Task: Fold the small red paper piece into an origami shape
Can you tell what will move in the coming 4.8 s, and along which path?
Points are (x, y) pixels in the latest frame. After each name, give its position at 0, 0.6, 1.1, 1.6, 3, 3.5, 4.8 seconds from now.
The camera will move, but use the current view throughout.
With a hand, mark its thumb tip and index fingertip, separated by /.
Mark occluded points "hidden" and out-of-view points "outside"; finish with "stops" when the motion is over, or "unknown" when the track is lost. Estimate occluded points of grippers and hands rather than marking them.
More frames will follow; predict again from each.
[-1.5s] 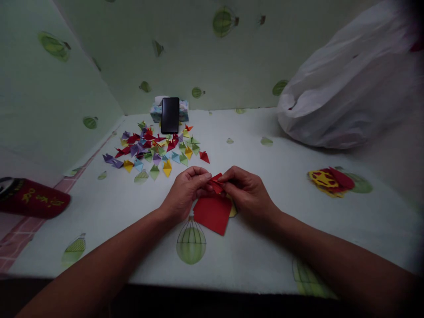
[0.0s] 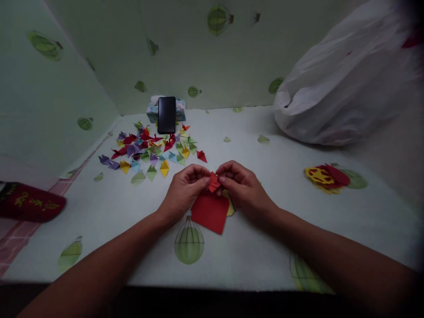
right hand: (217, 178)/(218, 177) (213, 183)/(215, 177) (213, 187)/(216, 178) (213, 187)/(215, 178) (216, 180)/(217, 176) (215, 183)/(219, 175) (217, 185)/(218, 187)

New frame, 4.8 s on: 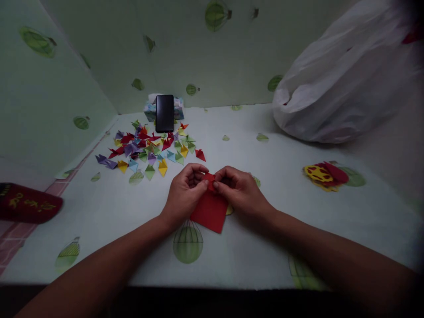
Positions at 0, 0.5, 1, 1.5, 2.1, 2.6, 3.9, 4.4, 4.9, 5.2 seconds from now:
left hand: (212, 180)/(208, 173) (212, 180)/(211, 177) (210, 177)/(206, 175) (211, 178)/(206, 176) (213, 178)/(205, 170) (207, 171)/(205, 171) (213, 177)/(210, 184) (210, 173)/(210, 181) (211, 174)/(211, 184) (212, 176)/(212, 184)
right hand: (215, 184)/(217, 186) (215, 184)/(216, 187) (215, 178)/(217, 176) (213, 183)/(217, 175) (213, 180)/(219, 173) (216, 175)/(222, 169) (212, 180)/(220, 185) (209, 184)/(219, 191) stops

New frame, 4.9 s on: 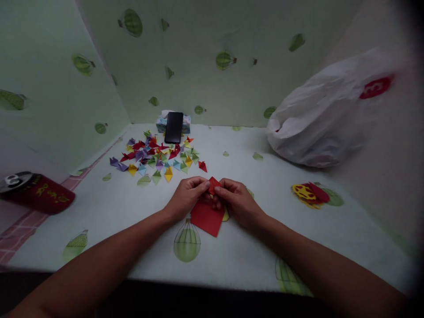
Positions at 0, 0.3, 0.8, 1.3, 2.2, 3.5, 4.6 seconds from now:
small red folded paper: (213, 185) (213, 186) (213, 186) (213, 186) (212, 190) (211, 190) (215, 193)

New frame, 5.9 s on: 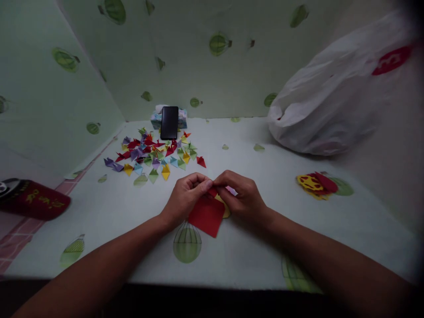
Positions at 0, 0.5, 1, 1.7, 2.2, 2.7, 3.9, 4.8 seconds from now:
right hand: (218, 186)/(213, 192) (215, 181)/(215, 185) (218, 176)/(216, 185) (217, 184)/(217, 190) (216, 176)/(218, 190) (213, 182)/(219, 194) (216, 175)/(222, 192) (216, 181)/(225, 195)

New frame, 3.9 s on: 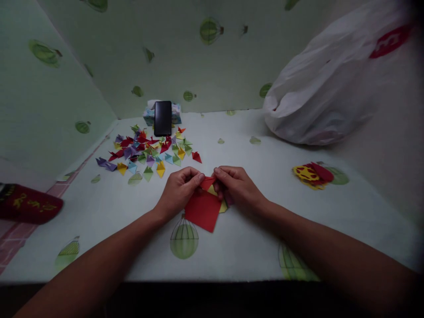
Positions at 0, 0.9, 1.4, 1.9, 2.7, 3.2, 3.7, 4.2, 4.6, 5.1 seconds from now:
left hand: (205, 175)/(203, 183) (209, 178)/(208, 183) (208, 177)/(206, 185) (207, 178)/(202, 176) (206, 177)/(204, 177) (207, 177)/(200, 179) (205, 176)/(200, 178) (204, 175)/(200, 173) (205, 175)/(202, 173) (207, 178)/(203, 178)
right hand: (211, 170)/(217, 187) (211, 176)/(221, 190) (210, 179)/(220, 191) (208, 178)/(217, 190) (210, 175)/(215, 184) (206, 179)/(214, 189) (204, 181)/(212, 190) (203, 184)/(210, 190) (206, 183)/(215, 190) (207, 175)/(214, 186)

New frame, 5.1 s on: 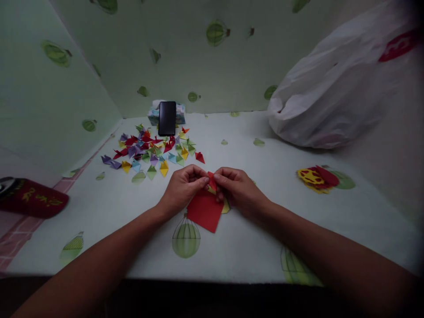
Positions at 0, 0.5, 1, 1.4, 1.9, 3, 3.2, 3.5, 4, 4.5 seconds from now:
left hand: (211, 178)/(207, 178) (213, 176)/(209, 181) (215, 178)/(210, 183) (215, 180)/(210, 186) (215, 180)/(209, 183) (214, 178)/(209, 188) (215, 179)/(209, 188) (215, 180)/(209, 187) (213, 177)/(207, 184) (214, 181)/(206, 187)

